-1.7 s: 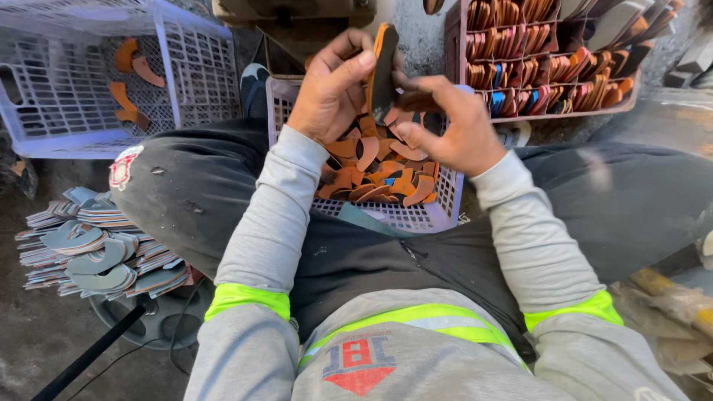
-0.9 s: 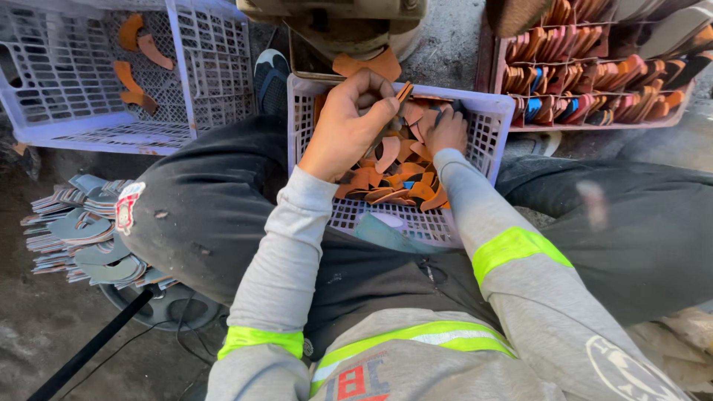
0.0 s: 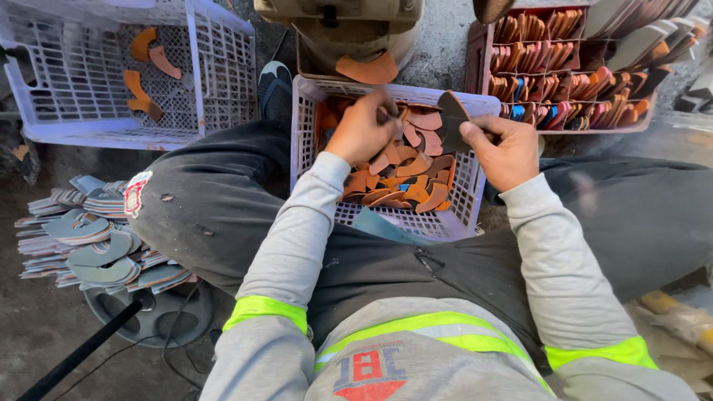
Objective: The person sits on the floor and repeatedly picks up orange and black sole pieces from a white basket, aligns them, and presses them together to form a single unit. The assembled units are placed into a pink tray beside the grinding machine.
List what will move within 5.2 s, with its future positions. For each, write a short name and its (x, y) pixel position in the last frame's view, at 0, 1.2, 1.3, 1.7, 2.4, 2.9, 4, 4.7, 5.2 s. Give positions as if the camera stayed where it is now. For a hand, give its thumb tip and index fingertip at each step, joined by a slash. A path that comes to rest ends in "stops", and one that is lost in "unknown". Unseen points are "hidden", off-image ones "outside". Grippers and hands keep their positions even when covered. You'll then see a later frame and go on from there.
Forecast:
orange and black sole piece: (401, 116) (417, 112) (409, 111) hidden hidden hidden hidden hidden hidden
orange and black sole piece: (452, 120) (433, 111) (439, 117) (478, 115) (491, 103) (517, 89) (445, 114) (431, 106) (422, 107)
orange and black sole piece: hidden hidden hidden hidden hidden (435, 130) (413, 109) (427, 106) (416, 109)
left hand: (396, 125)/(389, 112) (410, 92)/(411, 73) (402, 95)/(400, 78) (407, 133)/(407, 122) (396, 135)/(402, 108) (434, 135)/(445, 112) (434, 111)/(426, 90) (423, 92)/(417, 65) (406, 83)/(410, 59)
right hand: (466, 129)/(466, 129) (437, 145)/(437, 108) (448, 150)/(446, 118) (467, 140)/(481, 114) (477, 126)/(496, 101) (508, 117)/(529, 79) (438, 132)/(445, 106) (443, 144)/(438, 97) (471, 145)/(466, 85)

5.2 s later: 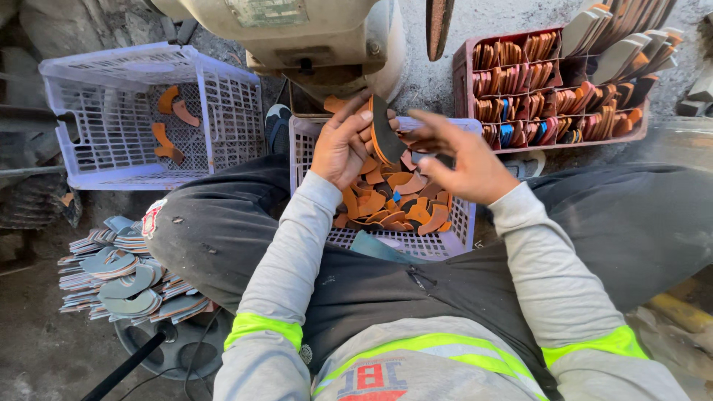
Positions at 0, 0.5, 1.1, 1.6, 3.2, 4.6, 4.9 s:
orange and black sole piece: (385, 134) (408, 128) (480, 120) (626, 34) hidden hidden hidden
orange and black sole piece: (380, 136) (405, 128) (478, 119) (625, 33) hidden hidden hidden
left hand: (366, 115)/(372, 94) (406, 140)/(403, 108) (453, 158)/(453, 109) (448, 153)/(445, 130) (428, 170)/(429, 149) (365, 134)/(361, 122) (345, 157)/(350, 153)
right hand: (424, 163)/(413, 112) (412, 158)/(417, 136) (484, 115)/(498, 110) (616, 34)/(637, 22) (564, 62)/(574, 59) (546, 58)/(545, 55) (431, 205)/(431, 195)

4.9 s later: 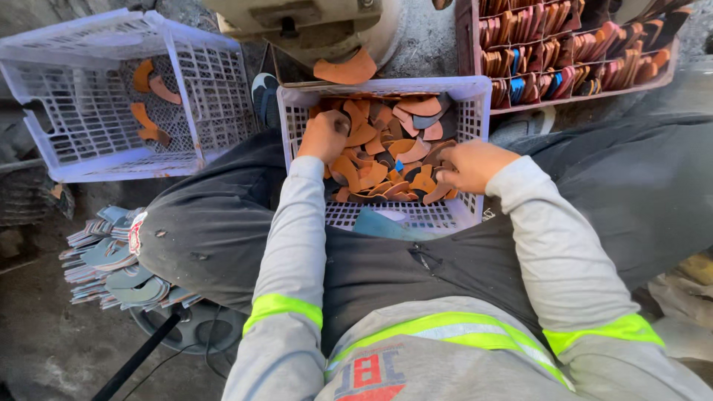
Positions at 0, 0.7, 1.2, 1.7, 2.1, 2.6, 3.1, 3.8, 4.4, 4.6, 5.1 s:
left hand: (342, 124)/(346, 120) (407, 193)/(410, 176) (377, 114)/(372, 107) (380, 115)/(365, 104) (397, 124)/(381, 107) (396, 142)/(399, 125) (400, 136)/(402, 117) (371, 115)/(351, 104) (382, 123)/(374, 102) (383, 121)/(377, 95) (389, 116)/(394, 109)
right hand: (437, 172)/(436, 161) (459, 100)/(463, 97) (460, 102)/(461, 96) (455, 104)/(456, 91) (453, 103)/(453, 90) (446, 107)/(445, 98) (428, 139)/(428, 124) (364, 165)/(357, 153) (414, 110)/(432, 80) (417, 118)/(419, 102) (380, 178)/(373, 171)

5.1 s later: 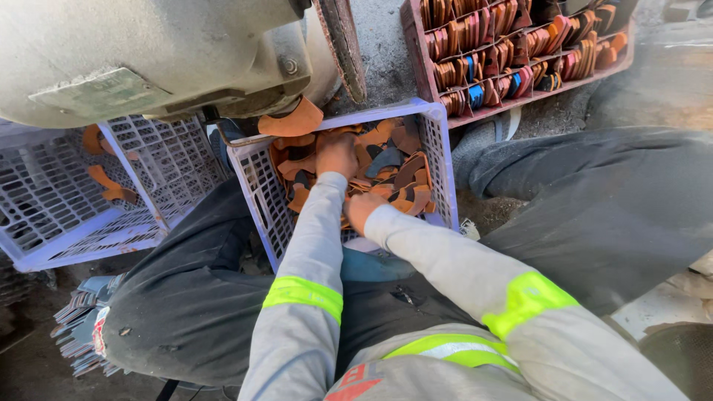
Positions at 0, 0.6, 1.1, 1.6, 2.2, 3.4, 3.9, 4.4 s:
pair of curved orange and black sole pieces: hidden (389, 197) (400, 140) (364, 160) (366, 172) (328, 167) (297, 159) (321, 157)
orange and black sole piece: hidden hidden hidden hidden hidden hidden (366, 157) (376, 170)
left hand: (353, 144)/(357, 135) (369, 164)/(369, 161) (345, 162)/(349, 146) (386, 185)/(364, 147) (357, 175)/(378, 157) (310, 175)/(334, 159) (320, 165)/(310, 151) (342, 167)/(342, 163)
right hand: (354, 211)/(346, 203) (396, 200)/(399, 183) (401, 129)/(395, 109) (386, 155)/(359, 136) (409, 114)/(364, 111) (387, 149)/(385, 142) (379, 167)/(373, 145) (411, 160)/(414, 155)

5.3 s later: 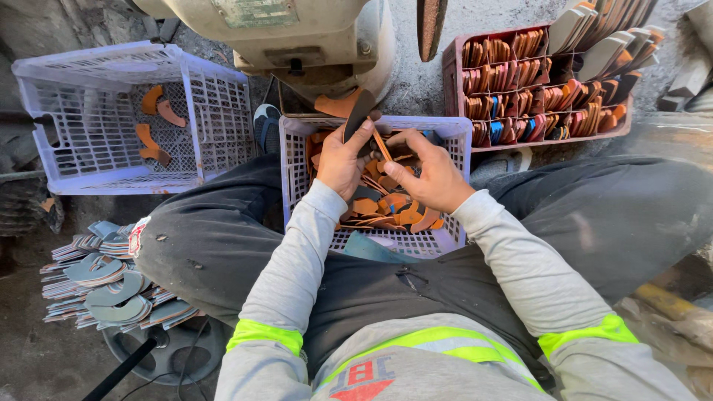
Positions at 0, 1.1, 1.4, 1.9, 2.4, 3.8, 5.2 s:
pair of curved orange and black sole pieces: (359, 114) (384, 124) (384, 125) (386, 133) (383, 129) hidden hidden
orange and black sole piece: (381, 146) (394, 126) (392, 126) (393, 133) (402, 129) (382, 134) (404, 144)
left hand: (366, 124)/(374, 116) (387, 140)/(384, 121) (385, 138)/(385, 122) (387, 139)/(390, 131) (381, 134)/(388, 123) (374, 128)/(368, 105) (385, 144)/(383, 141)
right hand: (388, 168)/(390, 145) (396, 155)/(404, 133) (395, 157)/(401, 132) (396, 156)/(402, 136) (407, 151)/(410, 127) (389, 163)/(387, 133) (410, 165)/(414, 139)

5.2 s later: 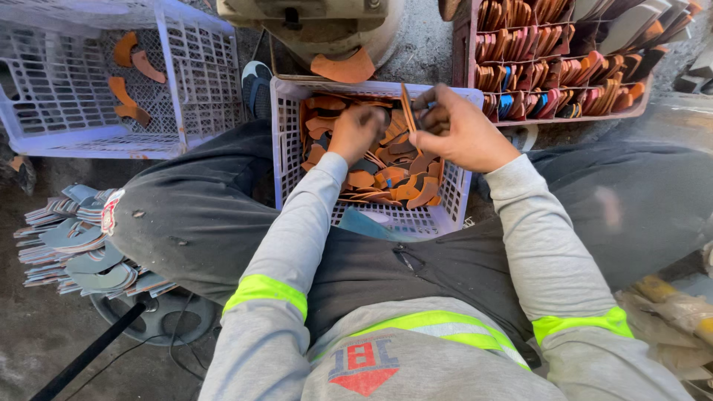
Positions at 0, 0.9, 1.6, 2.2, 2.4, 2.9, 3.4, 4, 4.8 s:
orange and black sole piece: (409, 116) (429, 107) (390, 126) (379, 114) (381, 112) (409, 120) (409, 134) (460, 115) (693, 184)
orange and black sole piece: hidden (399, 129) (383, 126) (373, 117) (376, 114) (406, 120) (407, 134) (458, 114) (698, 188)
left hand: (386, 113)/(384, 110) (405, 137)/(401, 122) (377, 124)/(387, 104) (350, 84)/(359, 68) (356, 85)/(369, 70) (400, 108)/(401, 92) (398, 108)/(405, 100) (432, 118)/(437, 90) (471, 182)/(474, 152)
right hand: (414, 140)/(419, 111) (440, 134)/(434, 107) (396, 165)/(401, 127) (399, 159)/(394, 116) (398, 158)/(391, 119) (409, 130)/(413, 117) (418, 131)/(416, 121) (473, 122)/(478, 109) outside/(693, 169)

